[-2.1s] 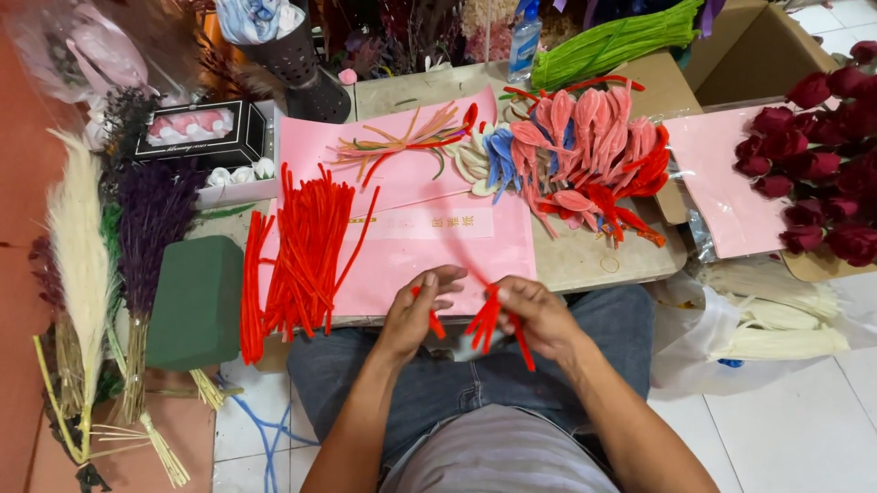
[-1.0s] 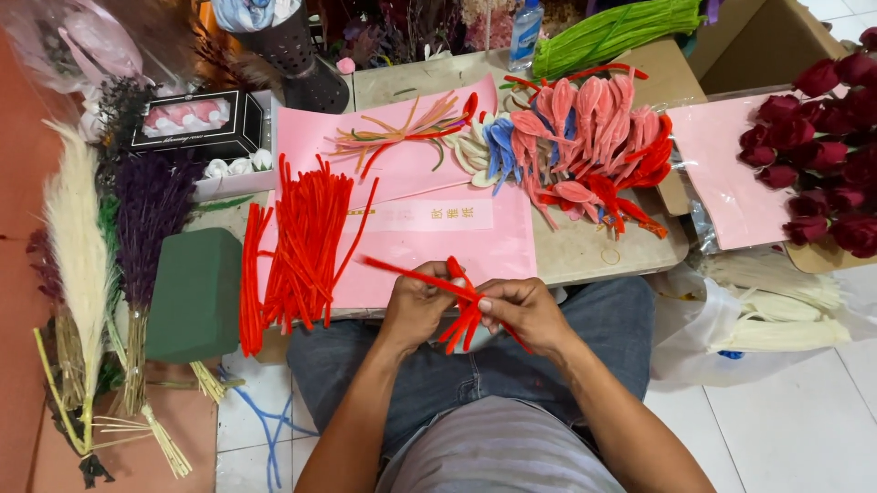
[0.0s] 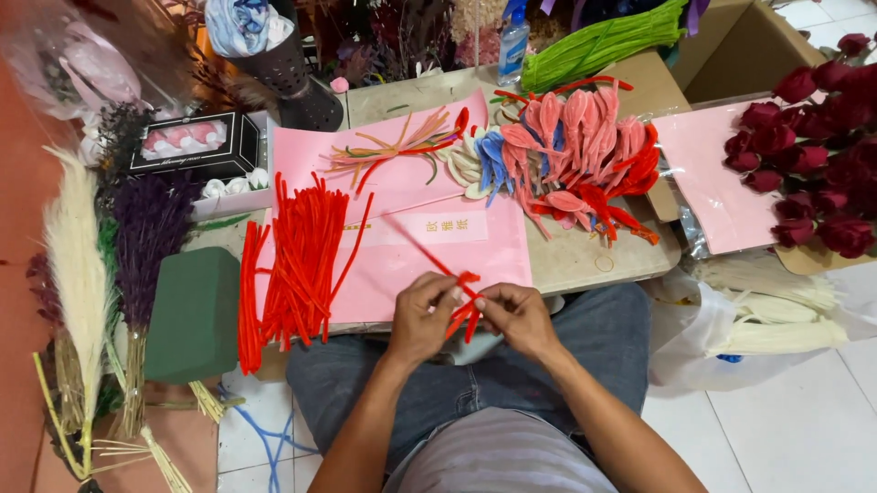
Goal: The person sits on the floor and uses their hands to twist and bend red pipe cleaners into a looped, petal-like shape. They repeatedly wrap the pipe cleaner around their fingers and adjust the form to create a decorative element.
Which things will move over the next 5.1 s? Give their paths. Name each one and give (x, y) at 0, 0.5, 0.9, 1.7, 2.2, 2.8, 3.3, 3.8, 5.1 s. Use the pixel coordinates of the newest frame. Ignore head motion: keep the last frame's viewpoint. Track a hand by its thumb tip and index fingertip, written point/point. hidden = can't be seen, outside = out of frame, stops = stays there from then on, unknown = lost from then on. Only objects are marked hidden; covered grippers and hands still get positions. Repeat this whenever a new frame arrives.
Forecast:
red pipe cleaner bundle (petal): (467, 294) (470, 301) (468, 302) (464, 305) (466, 306) (468, 307) (468, 313) (462, 319) (454, 321)
left hand: (458, 289)/(463, 284) (459, 305)/(466, 306) (459, 308)/(462, 314) (467, 309)/(465, 315) (465, 304)/(465, 314) (458, 302)/(464, 300) (459, 309)/(462, 311) (457, 313)/(463, 314) (462, 326)/(467, 325)

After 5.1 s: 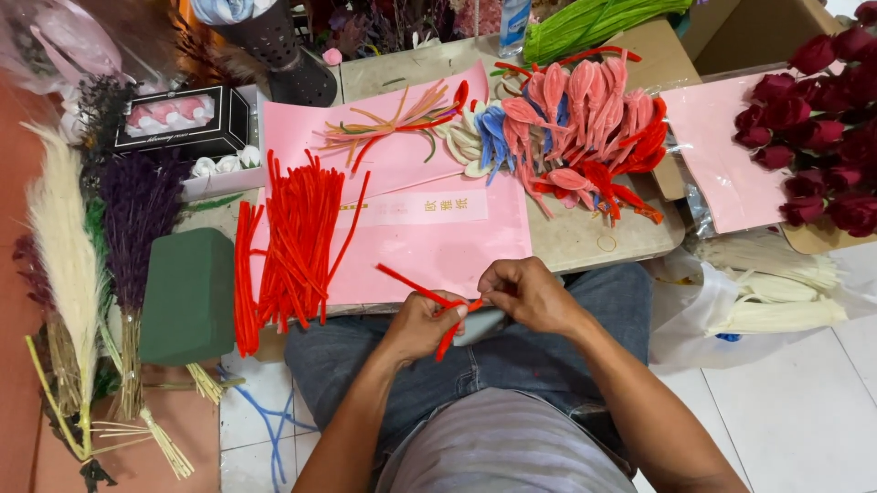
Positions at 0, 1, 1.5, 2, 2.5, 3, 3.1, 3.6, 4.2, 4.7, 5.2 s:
red pipe cleaner bundle (petal): (452, 307) (466, 314) (480, 303) (477, 272) (479, 284) (476, 278) (481, 280) (485, 281) (469, 291) (473, 289) (472, 297)
left hand: (461, 312)/(465, 311) (481, 340)/(471, 358) (477, 323)/(469, 345) (479, 301)/(492, 305) (479, 293)/(480, 324) (463, 289)/(475, 295) (470, 294)/(479, 304) (477, 299)/(478, 312) (458, 298)/(463, 303) stops
right hand: (487, 302)/(484, 294) (464, 264)/(437, 257) (514, 217)/(510, 243) (506, 214)/(510, 216) (479, 260)/(460, 280) (483, 259)/(457, 271) (487, 260)/(462, 273) (497, 261)/(471, 263) (482, 290)/(462, 272) (477, 284)/(483, 305) (478, 286)/(482, 299)

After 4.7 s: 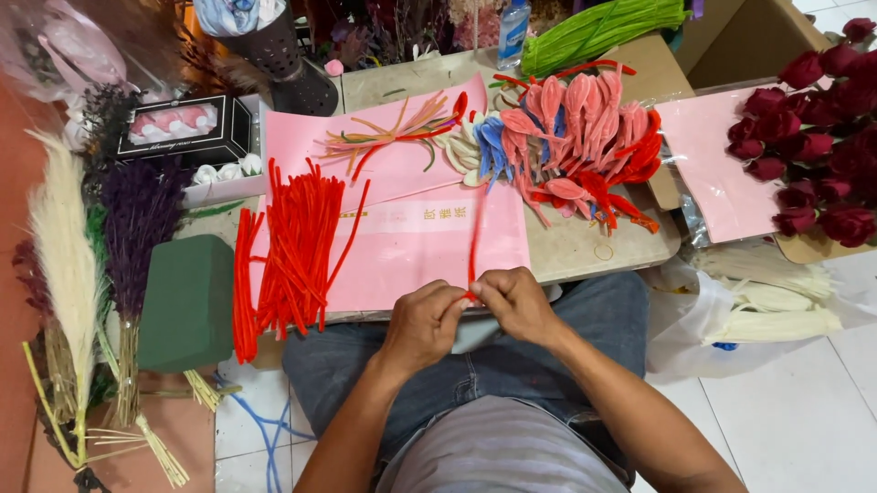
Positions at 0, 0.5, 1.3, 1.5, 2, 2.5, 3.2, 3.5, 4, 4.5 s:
left hand: (465, 301)/(470, 303) (458, 301)/(465, 302) (458, 298)/(469, 305) (472, 314)/(479, 322) (461, 301)/(470, 307) (468, 301)/(472, 294) (460, 307)/(462, 302) (458, 306)/(461, 306) stops
right hand: (474, 288)/(479, 309) (475, 290)/(479, 303) (466, 266)/(472, 287) (489, 221)/(491, 227) (468, 283)/(452, 295) (579, 206)/(551, 202) (475, 310)/(473, 310) (472, 307)/(471, 305) stops

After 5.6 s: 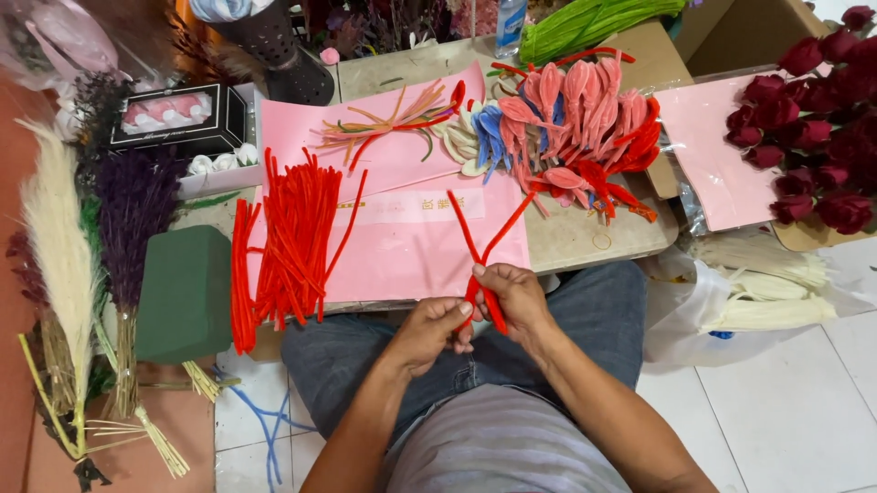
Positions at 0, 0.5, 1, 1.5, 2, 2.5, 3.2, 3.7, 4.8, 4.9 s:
red pipe cleaner bundle (petal): (478, 278) (473, 274) (472, 275) (472, 277) (471, 272) (471, 275) (479, 277) (476, 279) (462, 268) (461, 267)
left hand: (469, 302)/(474, 322) (453, 293)/(462, 309) (458, 300)/(467, 309) (455, 298)/(450, 323) (449, 292)/(460, 302) (468, 303)/(474, 305) (467, 306)/(477, 309) (466, 309)/(469, 307) (459, 293)/(467, 296) (460, 292)/(467, 293)
right hand: (479, 268)/(480, 284) (475, 297)/(479, 292) (469, 283)/(477, 286) (479, 269)/(483, 281) (473, 288)/(480, 290) (468, 287)/(477, 289) (470, 286)/(477, 292) (468, 292)/(475, 294) (467, 286)/(470, 285) (466, 284)/(470, 285)

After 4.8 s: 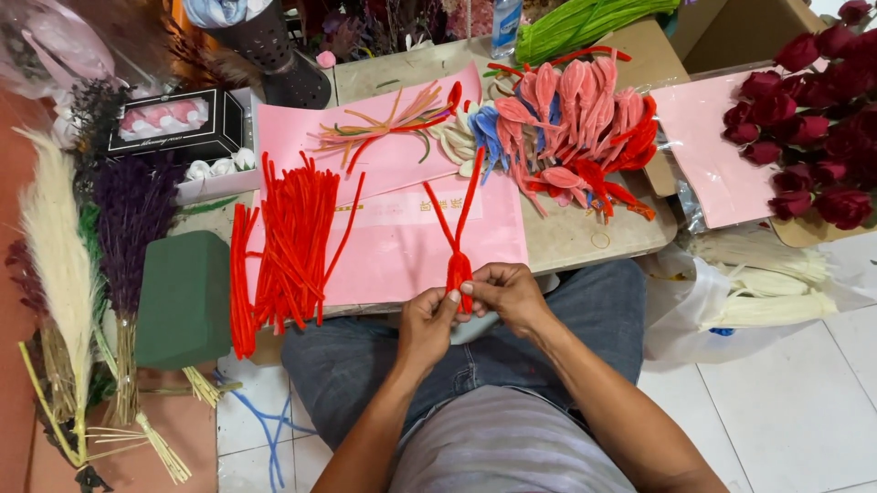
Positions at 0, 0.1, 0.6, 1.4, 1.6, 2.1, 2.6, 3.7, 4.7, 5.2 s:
red pipe cleaner bundle (petal): (459, 268) (458, 268) (464, 266) (472, 273) (474, 275) (471, 278) (472, 280) (471, 284) (479, 290) (481, 295)
left hand: (456, 293)/(465, 296) (458, 293)/(465, 294) (459, 298)/(466, 291) (462, 307)/(468, 313) (467, 309)/(470, 313) (461, 315)/(464, 310) (452, 300)/(467, 303) (468, 319)/(469, 326) (471, 320)/(453, 338) (478, 329)/(471, 350)
right hand: (464, 287)/(467, 286) (463, 284)/(467, 286) (457, 283)/(462, 288) (456, 290)/(464, 292) (461, 293)/(467, 297) (459, 299)/(468, 302) (457, 298)/(463, 302) (457, 304)/(467, 308) (480, 271)/(491, 295) (481, 273)/(493, 291)

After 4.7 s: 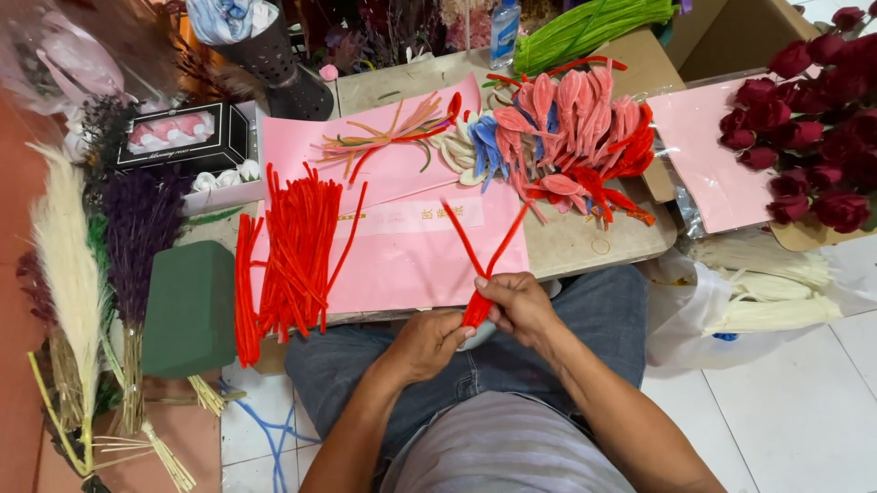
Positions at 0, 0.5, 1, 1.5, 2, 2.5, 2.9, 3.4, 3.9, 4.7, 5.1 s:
red pipe cleaner bundle (petal): (480, 297) (482, 302) (478, 302) (474, 310) (472, 273) (460, 256) (450, 251) (452, 251) (449, 256) (450, 269) (451, 281)
left hand: (472, 327)/(454, 345) (478, 335)/(472, 357) (465, 323)/(449, 340) (470, 339)/(459, 359) (476, 303)/(479, 326) (471, 282)/(480, 301) (465, 275)/(474, 294) (470, 274)/(483, 276) (462, 272)/(475, 290) (470, 274)/(484, 284) (462, 274)/(465, 292)
right hand: (480, 279)/(492, 302) (481, 281)/(493, 299) (473, 298)/(486, 267) (473, 294)/(465, 295) (499, 273)/(485, 256) (478, 282)/(473, 272) (472, 288)/(472, 280) (467, 291)/(466, 282) (471, 279)/(457, 290) (470, 294)/(466, 311) (469, 309)/(470, 326)

